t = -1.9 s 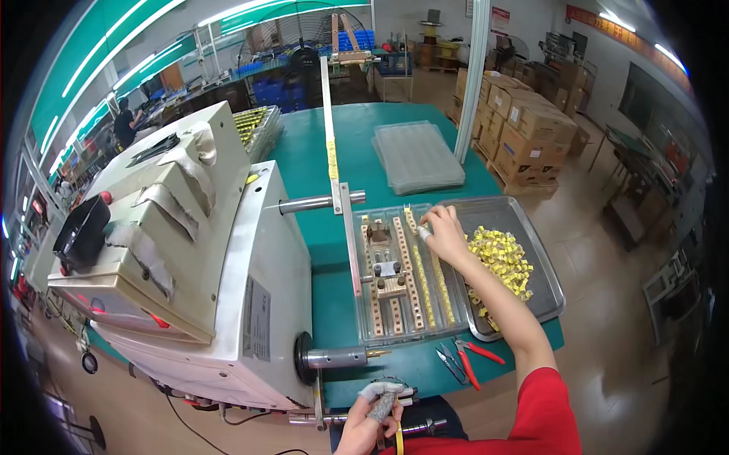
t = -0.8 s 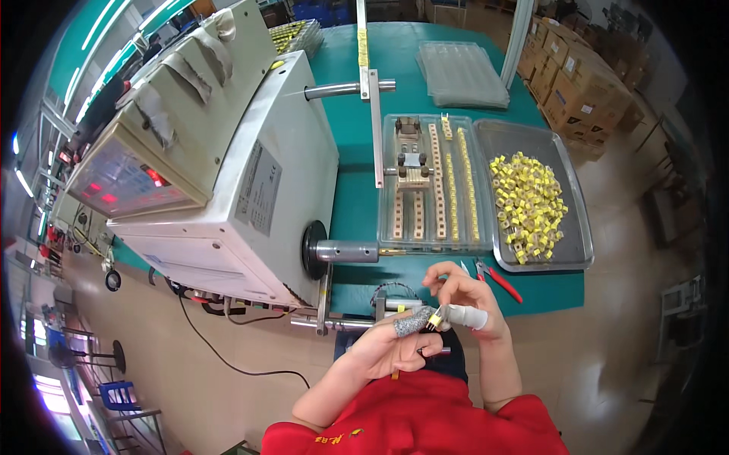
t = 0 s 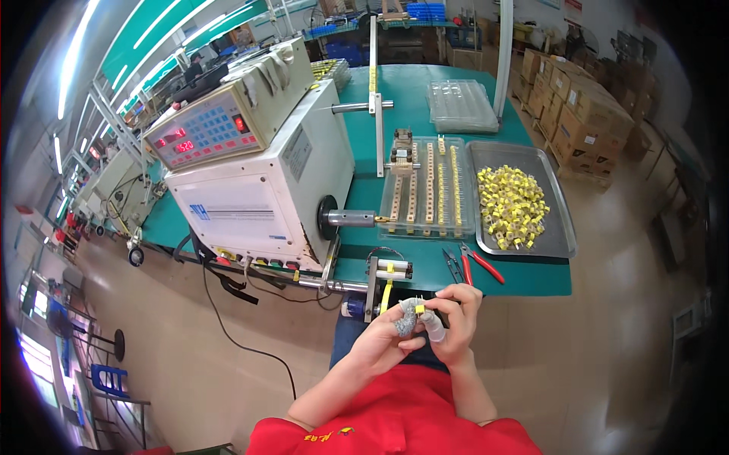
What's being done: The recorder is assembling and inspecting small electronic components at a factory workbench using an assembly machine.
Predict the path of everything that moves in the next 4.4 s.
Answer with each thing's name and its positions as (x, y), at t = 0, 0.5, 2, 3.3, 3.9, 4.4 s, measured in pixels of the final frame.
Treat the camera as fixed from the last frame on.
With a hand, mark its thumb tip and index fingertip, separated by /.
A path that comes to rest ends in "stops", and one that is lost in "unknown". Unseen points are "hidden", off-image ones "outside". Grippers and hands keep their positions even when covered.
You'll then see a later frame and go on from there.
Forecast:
small yellow-taped bobbin: (419, 308) (404, 303) (404, 279) (421, 234) (424, 222) (393, 232)
left hand: (414, 321)/(422, 303) (396, 318)/(406, 294) (400, 284)/(406, 269) (414, 245)/(418, 233) (417, 241)/(414, 221) (379, 230)/(392, 226)
right hand: (419, 313)/(430, 304) (411, 307)/(413, 305) (392, 287)/(412, 275) (418, 239)/(425, 232) (424, 236)/(430, 214) (401, 248)/(401, 228)

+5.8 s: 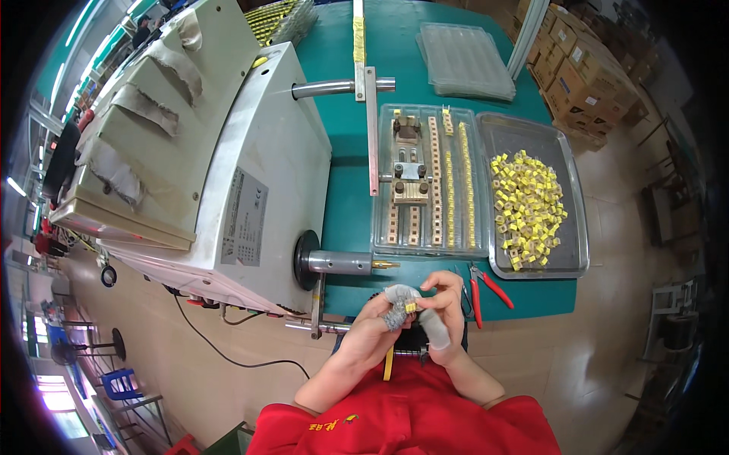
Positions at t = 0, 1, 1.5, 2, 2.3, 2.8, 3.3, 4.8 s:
small yellow-taped bobbin: (410, 307) (408, 306) (411, 308) (414, 307) (411, 304) (417, 313) (414, 305) (464, 156)
right hand: (413, 311)/(421, 304) (413, 315)/(419, 301) (413, 313)/(422, 303) (417, 308)/(424, 301) (409, 316)/(423, 302) (403, 327)/(427, 310) (399, 322)/(422, 302) (469, 165)/(468, 155)

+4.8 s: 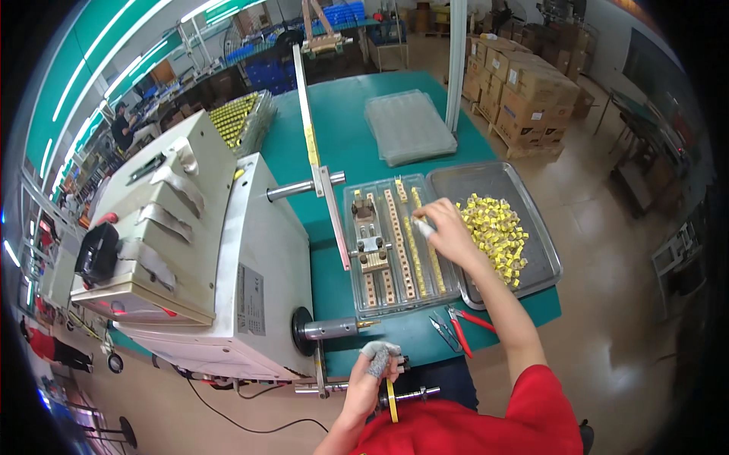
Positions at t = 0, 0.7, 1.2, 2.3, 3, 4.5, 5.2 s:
small yellow-taped bobbin: (413, 218) hidden hidden hidden hidden (398, 218) (398, 218)
small yellow-taped bobbin: (413, 190) (413, 190) hidden (426, 323) (423, 323) (385, 345) (390, 356)
left hand: (383, 354)/(392, 351) (377, 358)/(383, 348) (383, 350)/(391, 342) (411, 343)/(422, 342) (405, 342)/(413, 332) (376, 349)/(384, 342) (387, 354)/(386, 349)
right hand: (420, 224)/(417, 216) (412, 215)/(402, 211) (409, 188)/(410, 182) (424, 334)/(423, 332) (420, 337)/(423, 324) (392, 355)/(389, 341) (395, 360)/(396, 349)

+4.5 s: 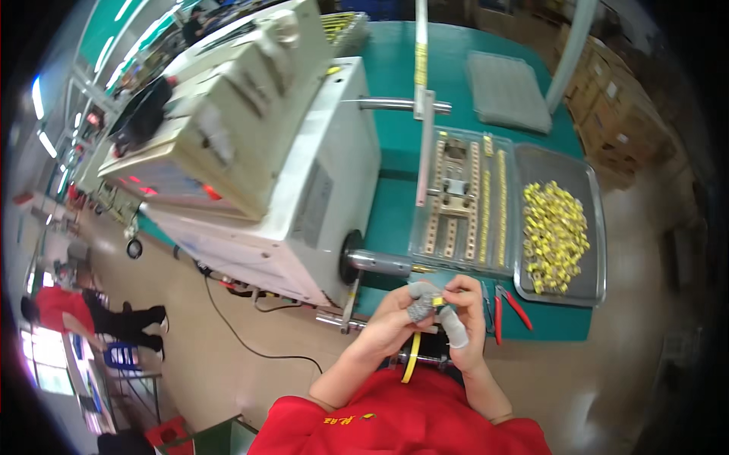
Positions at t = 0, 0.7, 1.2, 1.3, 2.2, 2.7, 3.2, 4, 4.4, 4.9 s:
small yellow-taped bobbin: (437, 301) (437, 315) (437, 312) (439, 314) (440, 314) (446, 307) (442, 301) (440, 319) stops
left hand: (430, 302)/(438, 297) (436, 312)/(438, 305) (434, 315)/(441, 305) (438, 317)/(443, 308) (438, 316)/(440, 307) (437, 311)/(439, 297) (441, 318)/(435, 293) (439, 322)/(451, 314) (438, 321)/(443, 315) (437, 319)/(442, 312)
right hand: (442, 314)/(445, 298) (443, 321)/(450, 310) (431, 321)/(451, 307) (431, 323)/(454, 310) (439, 328)/(451, 313) (442, 316)/(453, 296) (439, 313)/(455, 293) (439, 323)/(451, 311) (443, 320)/(448, 316) (441, 328)/(448, 318)

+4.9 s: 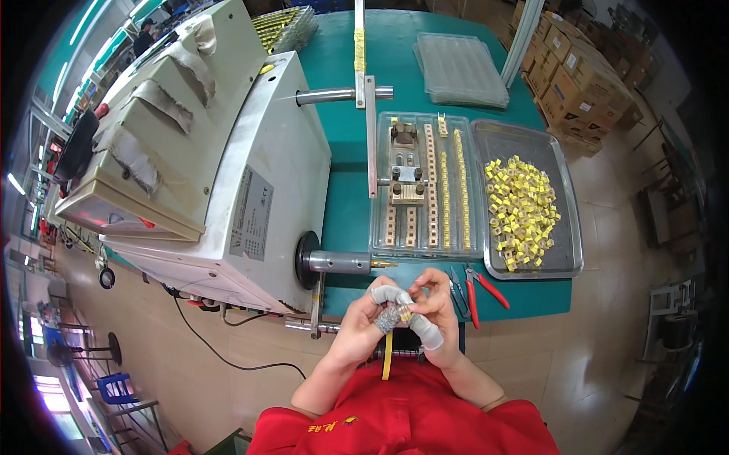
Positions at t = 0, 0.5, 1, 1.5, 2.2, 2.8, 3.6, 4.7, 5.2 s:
small yellow-taped bobbin: (404, 315) (403, 306) (400, 302) (407, 309) (404, 307) (400, 299) (455, 142) hidden hidden
small yellow-taped bobbin: (457, 133) (457, 133) (457, 133) (457, 133) (457, 133) (457, 133) (457, 133) (455, 124) (465, 153)
left hand: (403, 312)/(407, 304) (398, 306)/(406, 293) (396, 307)/(404, 293) (406, 312)/(410, 298) (404, 310)/(406, 296) (401, 303)/(401, 292) (377, 301)/(395, 316) (377, 307)/(392, 317) (377, 312)/(395, 319)
right hand: (408, 321)/(413, 311) (404, 313)/(410, 300) (397, 315)/(410, 298) (397, 327)/(415, 304) (394, 322)/(409, 303) (398, 314)/(410, 296) (458, 153)/(457, 145) (451, 135)/(453, 131) (465, 166)/(469, 159)

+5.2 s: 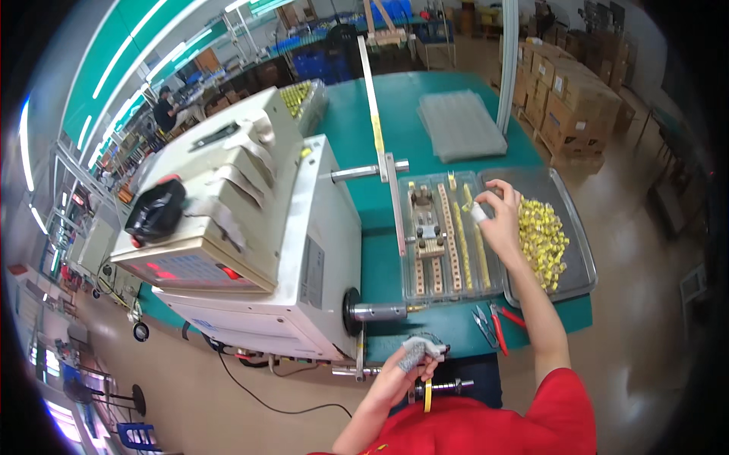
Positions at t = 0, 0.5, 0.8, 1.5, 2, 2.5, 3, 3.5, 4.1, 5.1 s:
small yellow-taped bobbin: (476, 201) (451, 347) (437, 336) (430, 338) (436, 340) (431, 337) stops
left hand: (417, 347)/(433, 352) (437, 344)/(453, 339) (421, 338)/(439, 330) (417, 341)/(431, 326) (430, 343)/(436, 331) (415, 342)/(429, 328) (418, 341)/(424, 330) (424, 341)/(427, 331) (412, 334)/(430, 322) (416, 343)/(434, 331)
right hand: (478, 213)/(480, 206) (454, 341)/(456, 334) (445, 342)/(447, 327) (427, 349)/(439, 334) (437, 348)/(441, 335) (428, 348)/(441, 332) (426, 350)/(436, 334) (433, 346)/(438, 335) (427, 342)/(433, 321) (428, 344)/(436, 329)

